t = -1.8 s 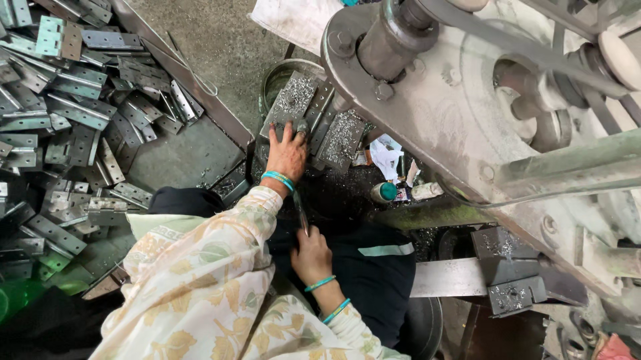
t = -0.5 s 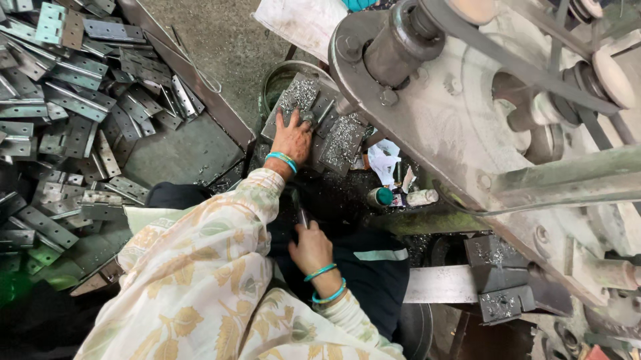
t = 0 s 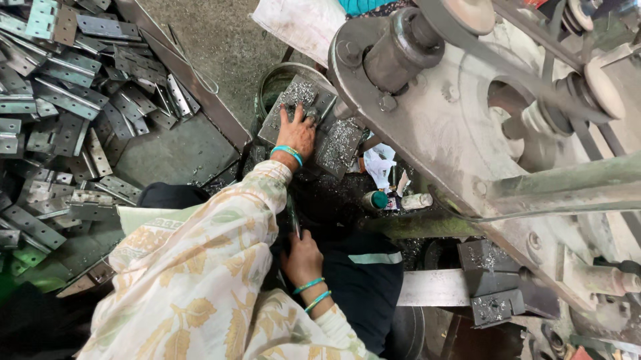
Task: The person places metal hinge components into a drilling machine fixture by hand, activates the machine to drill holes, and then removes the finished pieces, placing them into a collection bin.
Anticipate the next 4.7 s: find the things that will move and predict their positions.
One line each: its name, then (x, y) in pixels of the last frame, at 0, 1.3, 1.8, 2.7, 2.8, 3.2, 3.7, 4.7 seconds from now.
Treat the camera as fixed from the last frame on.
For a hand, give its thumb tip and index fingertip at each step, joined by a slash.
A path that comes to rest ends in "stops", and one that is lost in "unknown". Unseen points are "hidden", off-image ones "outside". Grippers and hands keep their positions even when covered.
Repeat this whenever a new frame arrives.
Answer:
steel butt hinge: (325, 109) (321, 159) (306, 148) (310, 128) (311, 128) (314, 130) (320, 118) (320, 104)
bent metal lever with black grip: (294, 220) (310, 206) (310, 206) (296, 201) (296, 201) (301, 209) (300, 209) (295, 206)
left hand: (312, 133)/(313, 125) (291, 151)/(290, 141) (293, 150)/(295, 134) (300, 154)/(298, 148) (299, 152)/(298, 147) (300, 152)/(302, 142) (304, 143)/(306, 135) (310, 133)/(309, 127)
right hand: (285, 250)/(291, 236) (328, 178)/(335, 167) (314, 173)/(316, 166) (291, 217)/(302, 195) (293, 214)/(302, 195) (291, 230)/(299, 217) (287, 233)/(295, 223) (286, 233)/(295, 218)

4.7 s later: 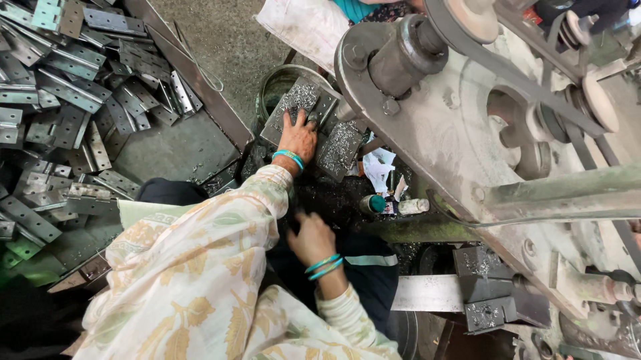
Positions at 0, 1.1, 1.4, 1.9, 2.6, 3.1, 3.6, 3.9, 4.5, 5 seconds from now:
steel butt hinge: (324, 110) (66, 181) (63, 176) hidden hidden hidden hidden hidden hidden hidden
steel butt hinge: (117, 184) (117, 184) (117, 184) (109, 151) (145, 161) (166, 168) (172, 174) (172, 180) (155, 172) (312, 139)
bent metal lever with black grip: (296, 208) (302, 197) (301, 196) (302, 195) (303, 194) (304, 194) (305, 197) (304, 197) (298, 198) (304, 194)
left hand: (313, 138)/(312, 132) (109, 199)/(104, 187) (110, 194)/(94, 175) (133, 178)/(112, 154) (187, 134)/(191, 108) (163, 182)/(170, 162) (151, 177)/(166, 160) (154, 179)/(162, 163) (138, 170)/(128, 145) (273, 133)/(293, 112)
right hand: (287, 234)/(296, 220) (303, 213)/(310, 205) (301, 214)/(308, 207) (297, 215)/(304, 209) (297, 214)/(303, 206) (298, 216)/(305, 208) (294, 220)/(302, 212) (292, 222)/(300, 212) (286, 222)/(294, 214) (294, 220)/(300, 213)

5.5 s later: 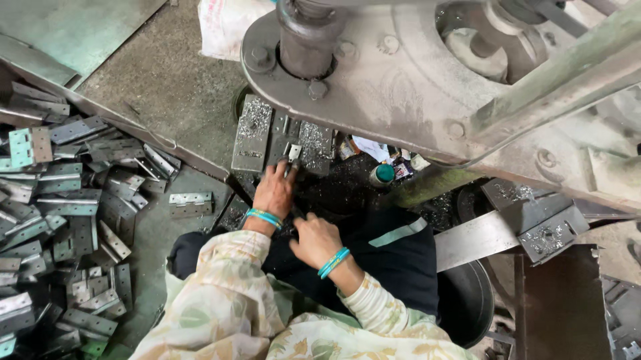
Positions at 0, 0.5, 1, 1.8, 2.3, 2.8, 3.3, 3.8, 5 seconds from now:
steel butt hinge: (291, 155) (280, 150) (283, 144) (282, 130) (281, 140) (283, 121) (286, 119) (290, 128) (284, 148)
bent metal lever with black grip: (298, 214) (297, 211) (296, 213) (294, 228) (286, 222) (289, 216) (299, 232) (299, 242) (288, 223)
left hand: (286, 187)/(293, 163) (276, 189)/(286, 165) (279, 176)/(279, 163) (281, 167)/(280, 159) (282, 182)/(280, 175) (280, 169)/(278, 163) (284, 159)/(282, 154) (284, 153)/(283, 147) (279, 179)/(278, 175)
right hand: (292, 242)/(300, 230) (293, 241)/(300, 228) (293, 243)/(299, 228) (290, 257)/(297, 241) (284, 240)/(294, 229) (286, 242)/(298, 232) (296, 262)/(301, 249) (295, 270)/(299, 255) (286, 237)/(295, 225)

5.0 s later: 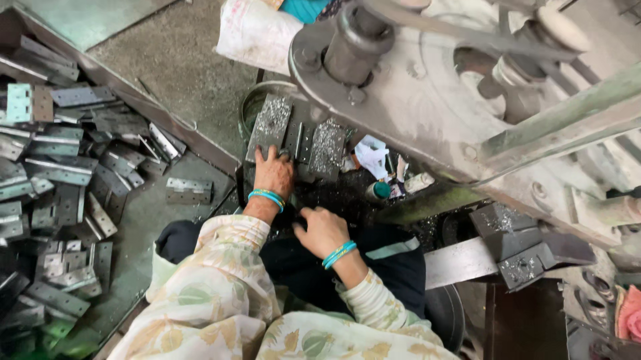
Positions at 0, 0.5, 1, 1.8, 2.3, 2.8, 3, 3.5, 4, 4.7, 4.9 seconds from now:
steel butt hinge: (298, 142) (297, 145) (317, 163) (298, 149) (299, 138) (298, 134) (300, 136) (301, 127) (302, 117) stops
bent metal lever with black grip: (298, 212) (300, 206) (308, 212) (308, 212) (297, 204) (303, 219) (301, 206) (299, 212) (301, 214) (302, 226) (297, 198)
left hand: (288, 171)/(287, 168) (290, 166)/(290, 155) (292, 156)/(294, 145) (295, 174)/(292, 157) (291, 160)/(292, 149) (290, 160)/(291, 148) (289, 158)/(291, 146) (294, 145)/(293, 138) (294, 143)/(295, 132) (293, 148)/(291, 139) (295, 146)/(294, 135)
right hand: (294, 225)/(303, 216) (295, 217)/(305, 206) (327, 175)/(341, 157) (303, 181)/(302, 172) (291, 225)/(300, 200) (300, 252)/(303, 231) (295, 230)/(302, 206) (295, 239)/(301, 220) (293, 242)/(301, 226) (294, 257)/(299, 241) (294, 223)/(302, 208)

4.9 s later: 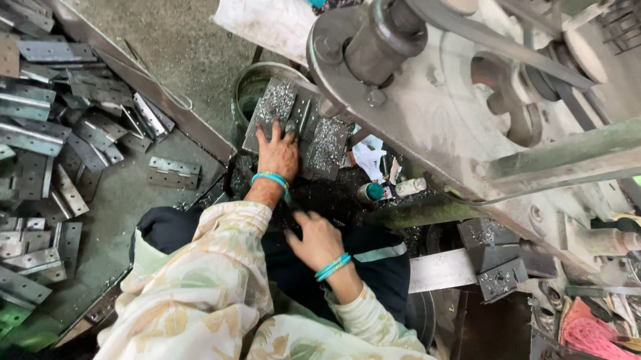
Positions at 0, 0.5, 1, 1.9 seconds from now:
steel butt hinge: (302, 118) (304, 114) (167, 154) hidden
steel butt hinge: (173, 173) (173, 173) (173, 173) (155, 213)
bent metal lever with black grip: (293, 207) (296, 232) (296, 207) (297, 204)
left hand: (293, 151)/(293, 139) (295, 145)/(295, 132) (180, 163)/(178, 154) (155, 220)/(130, 194)
right hand: (290, 234)/(298, 218) (287, 264)/(292, 246) (297, 226)/(300, 213) (295, 223)/(297, 214)

